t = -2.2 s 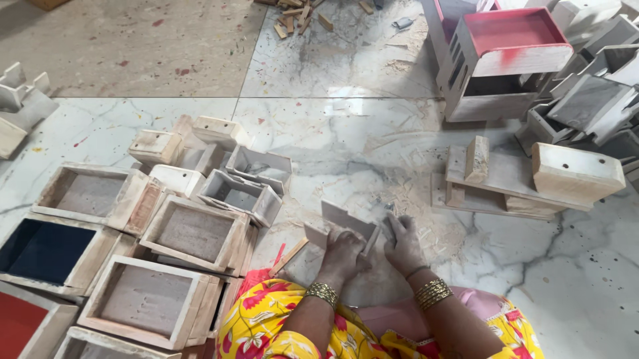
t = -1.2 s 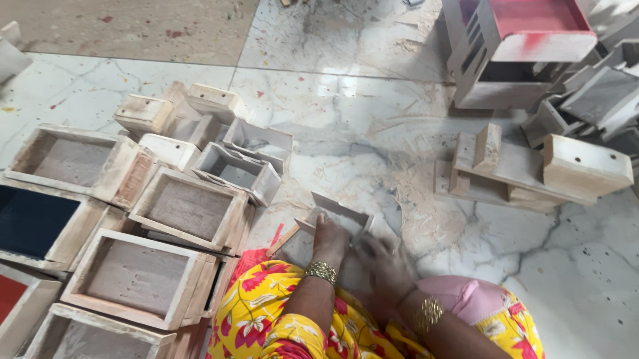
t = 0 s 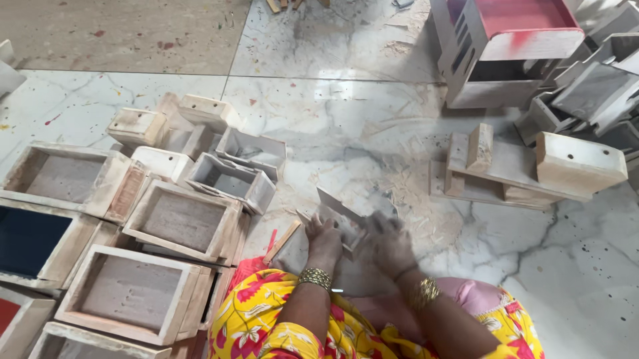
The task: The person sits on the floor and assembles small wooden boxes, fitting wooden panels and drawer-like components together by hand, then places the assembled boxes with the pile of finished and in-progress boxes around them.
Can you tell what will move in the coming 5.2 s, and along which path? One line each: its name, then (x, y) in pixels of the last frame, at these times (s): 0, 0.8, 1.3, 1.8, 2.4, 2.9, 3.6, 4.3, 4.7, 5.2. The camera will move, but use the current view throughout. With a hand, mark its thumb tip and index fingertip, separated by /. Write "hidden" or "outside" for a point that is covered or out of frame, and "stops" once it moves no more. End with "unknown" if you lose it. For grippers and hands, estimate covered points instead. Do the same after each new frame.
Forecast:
U-shaped notched wooden piece: (336, 216) (342, 216) (341, 219) (343, 217) (342, 220) (354, 213) (369, 224) (368, 223) (376, 234) (376, 240)
dark sandpaper piece: (375, 219) (381, 218) (379, 221) (374, 229) (380, 225) (362, 239) (365, 238) (358, 232) (414, 212) (411, 218)
left hand: (341, 237)/(335, 223) (345, 248)/(348, 243) (346, 244)/(347, 239) (344, 247)/(349, 243) (365, 261)/(362, 246) (341, 243)/(348, 226) (340, 250)/(343, 207) (358, 250)/(333, 209) (359, 265)/(347, 218) (355, 272)/(352, 213)
right hand: (391, 239)/(368, 223) (368, 248)/(366, 227) (368, 251)/(369, 226) (366, 257)/(369, 227) (382, 247)/(374, 227) (371, 263)/(362, 241) (362, 264)/(361, 231) (357, 259)/(349, 227) (403, 223)/(409, 203) (403, 227)/(406, 217)

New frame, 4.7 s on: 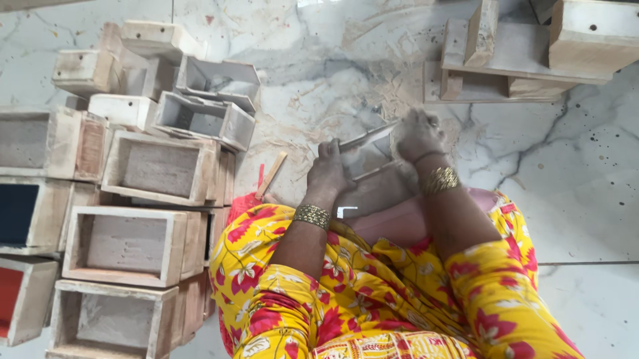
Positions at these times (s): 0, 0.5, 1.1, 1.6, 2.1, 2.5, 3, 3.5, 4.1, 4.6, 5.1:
U-shaped notched wooden piece: (367, 152) (368, 157) (369, 155) (334, 143) (330, 153) (332, 151) (334, 152) (336, 152) (338, 153) (335, 147) (323, 140)
dark sandpaper piece: (407, 122) (403, 129) (378, 157) (367, 168) (357, 124) (369, 133) (348, 164) hidden hidden (359, 165) (358, 146)
left hand: (353, 185)/(336, 139) (350, 193)/(340, 133) (346, 170)/(335, 129) (301, 128)/(300, 147) (301, 123)/(308, 146) (290, 130)/(303, 139) (298, 131)/(305, 141) (299, 132)/(308, 139) (302, 133)/(308, 141) (289, 128)/(303, 141) (281, 128)/(298, 137)
right hand: (397, 135)/(402, 114) (396, 141)/(399, 129) (416, 133)/(419, 119) (376, 160)/(375, 148) (358, 139)/(355, 115) (370, 147)/(368, 136) (351, 177)/(335, 166) (346, 169)/(338, 157) (336, 178)/(340, 174) (373, 176)/(351, 166) (370, 162)/(351, 145)

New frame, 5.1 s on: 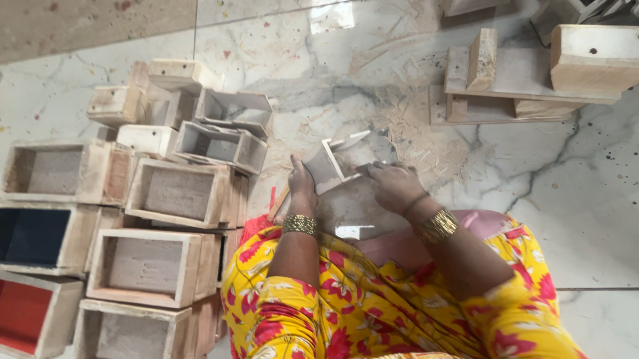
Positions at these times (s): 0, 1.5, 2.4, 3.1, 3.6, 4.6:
U-shaped notched wooden piece: (333, 163) (279, 166) (195, 101) (214, 117) (241, 113) (233, 115)
dark sandpaper piece: (365, 170) (318, 181) (202, 61) (241, 123) (267, 103) (312, 125)
left hand: (292, 152)/(309, 160) (255, 158)/(274, 144) (250, 145)/(266, 131) (281, 142)/(294, 129) (305, 147)/(317, 137) (346, 145)/(355, 142)
right hand: (378, 184)/(359, 167) (331, 190)/(329, 169) (231, 61)/(242, 54) (292, 105)/(276, 106) (304, 86)/(295, 90) (339, 123)/(338, 116)

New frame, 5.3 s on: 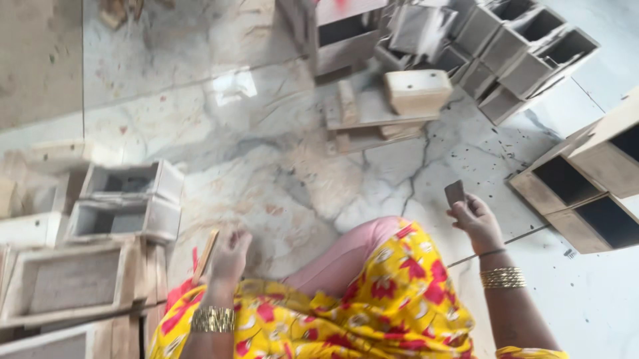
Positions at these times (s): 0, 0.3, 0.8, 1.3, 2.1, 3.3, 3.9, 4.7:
dark sandpaper piece: (455, 193) (456, 211) (494, 170) (516, 138) (483, 174) (529, 131) hidden hidden
U-shaped notched wooden piece: (504, 103) (504, 103) (504, 103) (503, 113) (480, 140) (443, 230) (437, 225) (419, 206)
U-shaped notched wooden piece: (547, 62) (547, 62) (547, 62) (547, 62) (520, 89) (469, 175) (469, 175) (443, 179)
U-shaped notched wooden piece: (521, 36) (521, 36) (521, 36) hidden hidden hidden (547, 113) (490, 138)
U-shaped notched wooden piece: (479, 80) (479, 80) (479, 80) (479, 80) (479, 80) (539, 113) (526, 122) (477, 172)
left hand: (248, 235)/(248, 232) (291, 238)/(293, 234) (440, 243)/(445, 241) (436, 251)/(442, 250) (435, 244)/(439, 244) (433, 263)/(440, 262) (441, 243)/(438, 232) (429, 233)/(426, 217)
right hand: (458, 204)/(459, 193) (445, 221)/(451, 201) (473, 169)/(479, 164) (498, 126)/(505, 127) (470, 170)/(487, 164) (517, 114)/(533, 119) (510, 132)/(515, 146) (468, 176)/(467, 175)

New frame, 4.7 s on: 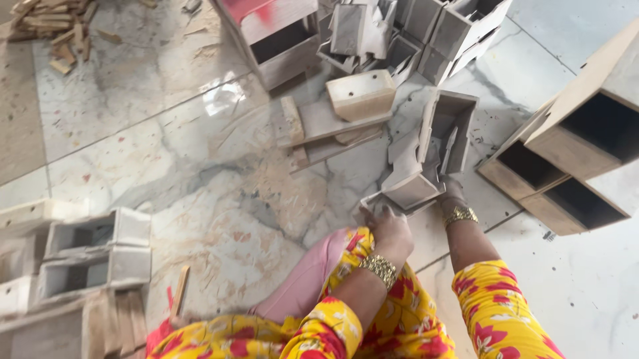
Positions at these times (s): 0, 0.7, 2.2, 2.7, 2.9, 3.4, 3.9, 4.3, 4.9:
dark sandpaper piece: hidden hidden (204, 259) (229, 243) (223, 249) (225, 226) (239, 221) (244, 248) (247, 242)
U-shaped notched wooden piece: (391, 204) (411, 200) (234, 262) (241, 238) (242, 239) (242, 255) (219, 243) (217, 264) (230, 261)
U-shaped notched wooden piece: (409, 175) (445, 201) (376, 183) stops
U-shaped notched wooden piece: (447, 128) (428, 159) stops
U-shaped notched wooden piece: (439, 165) (436, 188) stops
left hand: (401, 233)/(398, 215) (417, 205)/(415, 207) (196, 263)/(219, 245) (204, 251)/(218, 241) (210, 253)/(226, 244) (206, 247)/(220, 240) (215, 245)/(217, 238) (222, 242)/(232, 240) (252, 264)/(254, 263)
right hand: (436, 166)/(436, 165) (411, 255)/(421, 250) (216, 280)/(204, 248) (241, 269)/(225, 239) (231, 275)/(217, 242) (232, 251)/(226, 220) (241, 243)/(237, 225) (250, 266)/(241, 240) (259, 256)/(238, 244)

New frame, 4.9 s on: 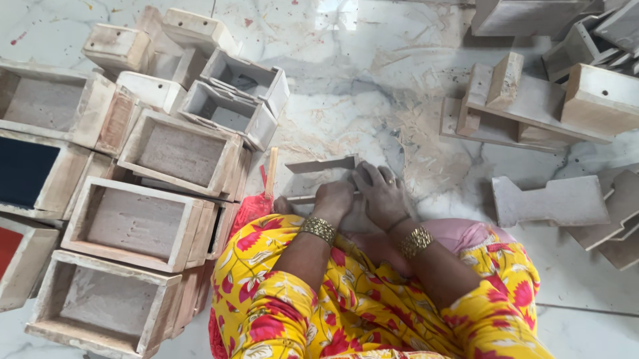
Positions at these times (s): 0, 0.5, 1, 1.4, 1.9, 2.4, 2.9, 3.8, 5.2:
dark sandpaper piece: (363, 173) (375, 168) (382, 165) (382, 166) (382, 170) (377, 169) (378, 181) (367, 174) (397, 143)
U-shaped notched wooden piece: (324, 177) (333, 174) (336, 176) (338, 177) (339, 178) (347, 166) (366, 176) (365, 164) (372, 173)
left hand: (347, 193)/(347, 193) (351, 195)/(353, 197) (352, 198)/(359, 193) (351, 201)/(354, 201) (351, 202)/(353, 203) (348, 178)/(346, 167) (354, 210)/(355, 168) (346, 194)/(342, 153) (369, 205)/(344, 154)
right hand: (367, 192)/(354, 170) (374, 190)/(367, 169) (374, 194)/(374, 170) (368, 196)/(372, 168) (366, 202)/(372, 172) (379, 181)/(372, 162) (385, 187)/(386, 157) (375, 192)/(374, 164) (388, 162)/(390, 137)

